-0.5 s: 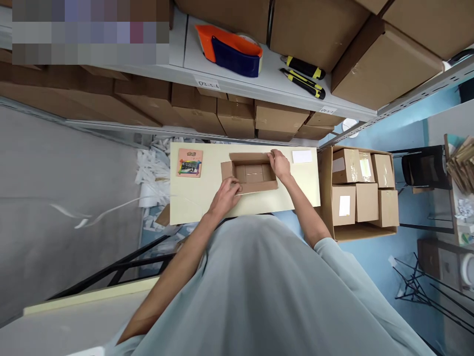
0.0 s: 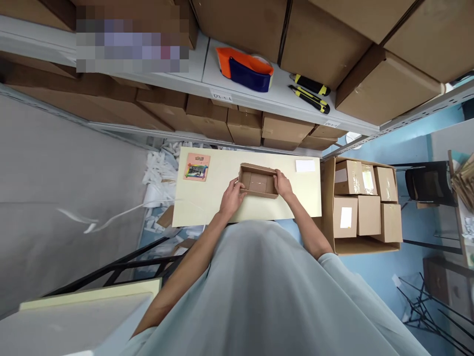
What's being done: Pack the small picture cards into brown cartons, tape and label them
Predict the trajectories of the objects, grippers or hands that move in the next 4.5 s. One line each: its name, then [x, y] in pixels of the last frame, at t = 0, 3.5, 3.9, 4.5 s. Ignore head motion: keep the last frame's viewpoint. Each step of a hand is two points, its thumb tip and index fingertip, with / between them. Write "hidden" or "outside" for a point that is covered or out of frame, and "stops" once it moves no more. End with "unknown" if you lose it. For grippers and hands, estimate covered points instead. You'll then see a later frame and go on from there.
white foam wrap sheet: hidden [189, 195] [182, 198] [105, 201]
left hand: [244, 193]/[244, 189] [204, 200]/[206, 199] [199, 198]/[202, 200] [85, 211]/[84, 211]
right hand: [275, 174]/[274, 169] [216, 193]/[219, 193] [201, 204]/[203, 205] [74, 205]/[84, 207]

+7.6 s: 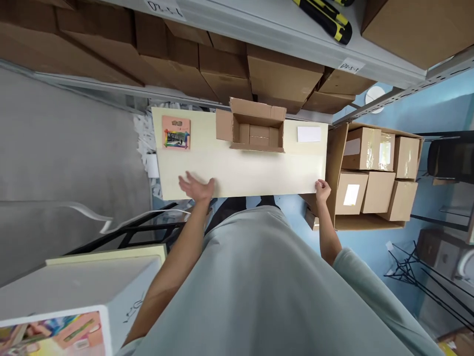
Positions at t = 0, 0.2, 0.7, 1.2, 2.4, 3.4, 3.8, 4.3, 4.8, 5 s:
pink picture card pack: [176, 133] [176, 133] [176, 133] [173, 132] [295, 174] [286, 169] [282, 172] [284, 172] stops
white foam wrap sheet: [244, 173] [237, 175] [237, 175] [237, 175] [237, 175] [221, 174] [216, 173] stops
left hand: [222, 172]/[212, 170] [238, 178]/[219, 164] [176, 152]/[166, 142] [162, 131]/[159, 132] [288, 176]/[288, 176] [280, 172]/[278, 173] [272, 172]/[271, 172] [276, 176]/[277, 169] [259, 155]/[262, 154] [271, 110]/[278, 106]
right hand: [318, 180]/[319, 179] [289, 180]/[292, 173] [201, 168]/[199, 161] [184, 169]/[186, 162] [306, 176]/[305, 174] [283, 182]/[279, 182] [286, 183]/[281, 179] [284, 180]/[282, 173] [277, 145]/[276, 129] [306, 94]/[306, 75]

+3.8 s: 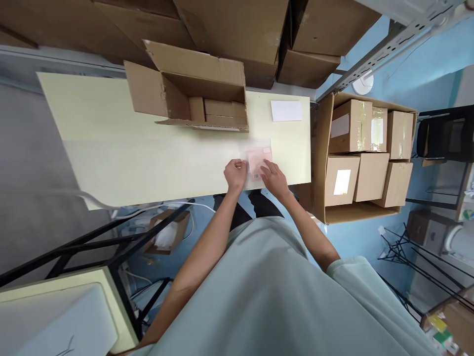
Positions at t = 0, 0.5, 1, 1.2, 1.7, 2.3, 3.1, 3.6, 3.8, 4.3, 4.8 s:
slim yellow and black utility knife: outside outside outside outside outside [261, 158] [245, 152] [245, 152] [244, 157] [250, 186] [264, 195]
left hand: [244, 162]/[244, 163] [250, 167]/[251, 159] [204, 133]/[209, 131] outside unknown
right hand: [263, 175]/[258, 170] [260, 171]/[258, 163] [238, 121]/[237, 99] outside outside [261, 167]/[263, 156] [246, 160]/[249, 146] [246, 159]/[248, 145] [247, 166]/[247, 152] [257, 198]/[251, 182] [266, 205]/[265, 188]

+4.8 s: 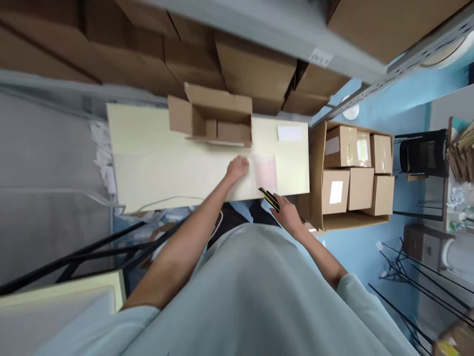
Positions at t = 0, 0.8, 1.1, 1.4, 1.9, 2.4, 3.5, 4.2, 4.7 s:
pink picture card pack: [265, 174] [265, 174] [265, 174] [265, 173] [281, 178] [283, 172] [179, 174] [145, 133] [202, 117]
slim yellow and black utility knife: [270, 200] [270, 7] [286, 17] stops
left hand: [248, 162]/[249, 163] [249, 66]/[266, 53] [236, 154]/[242, 149] [253, 187]/[254, 180] [262, 182]/[257, 176] [273, 170]/[265, 171] [182, 171]/[204, 164] [179, 141]/[200, 127] [192, 125]/[206, 119]
right hand: [272, 208]/[271, 195] [287, 16]/[282, 6] [289, 120]/[287, 110] [274, 177]/[278, 174] [279, 178]/[284, 180] [283, 170]/[289, 170] [224, 166]/[231, 164] [220, 146]/[211, 136] [229, 122]/[222, 120]

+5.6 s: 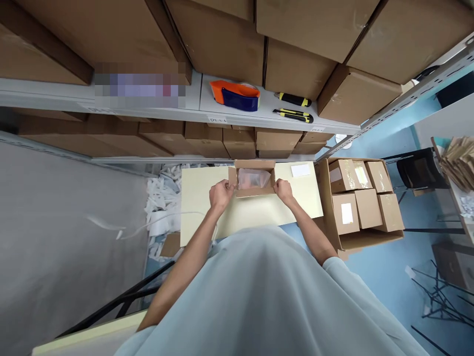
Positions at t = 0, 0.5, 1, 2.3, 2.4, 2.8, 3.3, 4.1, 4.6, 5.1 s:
small brown carton: [254, 178] [248, 195] stops
orange and blue tape dispenser: [236, 96] [236, 96] [236, 96] [229, 93] [230, 94] [235, 106] [236, 183] [247, 201] [261, 193] [260, 191]
left hand: [233, 185]/[232, 188] [241, 213]/[236, 197] [233, 198]/[234, 182] [216, 97]/[222, 93] [217, 104]/[224, 99] [216, 138]/[220, 132] [186, 175]/[206, 174] [219, 192]/[221, 194] [214, 197]/[215, 200] [219, 195]/[220, 197]
right hand: [277, 185]/[276, 186] [269, 205]/[266, 198] [263, 192]/[264, 180] [233, 101]/[237, 88] [236, 104]/[239, 91] [223, 120]/[230, 113] [223, 203]/[227, 187] [241, 211]/[249, 205] [255, 198]/[265, 196] [253, 195]/[261, 193]

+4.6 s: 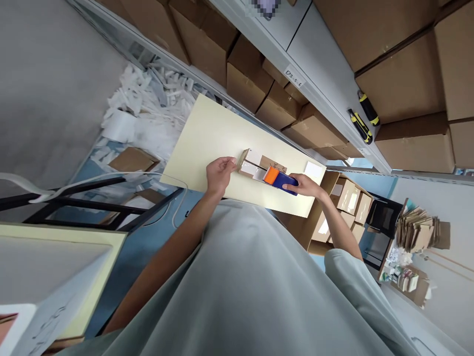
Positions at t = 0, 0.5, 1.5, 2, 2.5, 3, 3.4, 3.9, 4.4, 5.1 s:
small brown carton: [259, 166] [259, 166] [259, 166] [259, 166] [259, 166] [259, 166] [259, 166] [263, 174] stops
orange and blue tape dispenser: [280, 180] [276, 175] [287, 183] [303, 191] [292, 184] [342, 87] [331, 70] [334, 79] stops
left hand: [236, 159]/[233, 161] [236, 156]/[234, 159] [246, 161]/[245, 160] [250, 164]/[248, 164] [249, 165]/[243, 160] [332, 123]/[350, 102] [308, 129]/[314, 107] [260, 169]/[250, 156] [254, 165]/[246, 155] [248, 169]/[252, 163]
right hand: [282, 187]/[287, 187] [277, 180]/[280, 179] [288, 192]/[295, 190] [302, 198]/[307, 196] [296, 190]/[296, 189] [350, 110]/[349, 101] [346, 89]/[349, 72] [278, 180]/[288, 176] [287, 180]/[290, 175] [283, 186]/[281, 183]

